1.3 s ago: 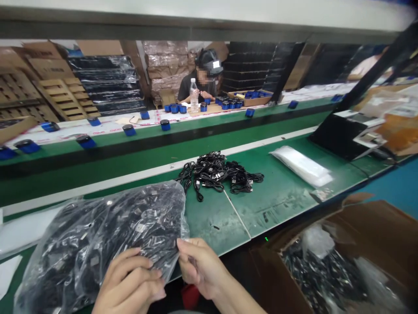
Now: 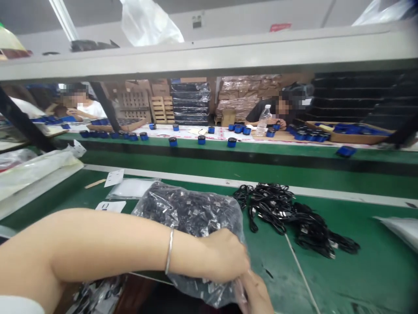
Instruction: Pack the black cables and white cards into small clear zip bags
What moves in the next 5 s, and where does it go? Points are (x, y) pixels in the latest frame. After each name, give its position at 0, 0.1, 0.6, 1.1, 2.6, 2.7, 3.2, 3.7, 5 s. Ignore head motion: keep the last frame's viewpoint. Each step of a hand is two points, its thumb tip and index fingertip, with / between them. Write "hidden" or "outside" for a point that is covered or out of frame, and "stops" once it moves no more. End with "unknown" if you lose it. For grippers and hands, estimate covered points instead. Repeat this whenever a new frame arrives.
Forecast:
large clear bag of black cables: (189, 235) (190, 235) (189, 232) (184, 232) (195, 227) (194, 228) (196, 221) (194, 218) (193, 225)
left hand: (232, 270)/(234, 271) (233, 265)/(234, 263) (235, 248)/(232, 254) (233, 250)/(232, 256) (233, 224)/(237, 228) (238, 229)/(239, 229) (218, 250)/(222, 250) (234, 252)/(231, 242) (248, 213)/(243, 206)
right hand: (239, 264)/(242, 291) (239, 263)/(240, 287) (257, 274)/(253, 269) (215, 286)/(233, 260) (249, 271)/(244, 274) (241, 252)/(246, 251) (242, 260)/(245, 269) (241, 256)/(241, 252) (252, 217)/(248, 234)

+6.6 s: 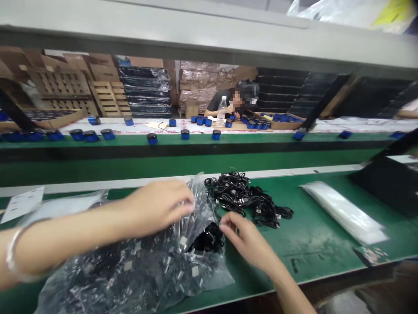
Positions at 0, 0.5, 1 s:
large clear bag of black cables: (137, 257) (148, 246) (154, 240)
left hand: (192, 205)/(191, 206) (211, 283)/(216, 266) (216, 265)/(210, 258)
right hand: (221, 225)/(221, 228) (231, 280)/(225, 263) (223, 286)/(221, 267)

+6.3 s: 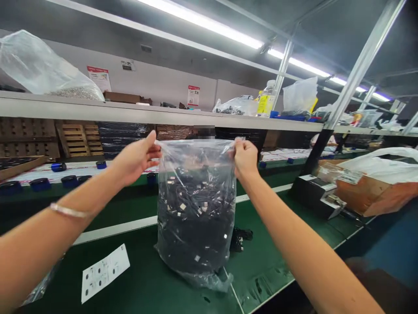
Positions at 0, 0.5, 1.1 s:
large clear bag of black cables: (196, 212) (197, 216) (198, 197)
left hand: (157, 142)/(155, 145) (190, 165)/(193, 168) (180, 150)/(185, 160)
right hand: (239, 133)/(238, 146) (235, 138)/(237, 151) (231, 171)/(229, 181)

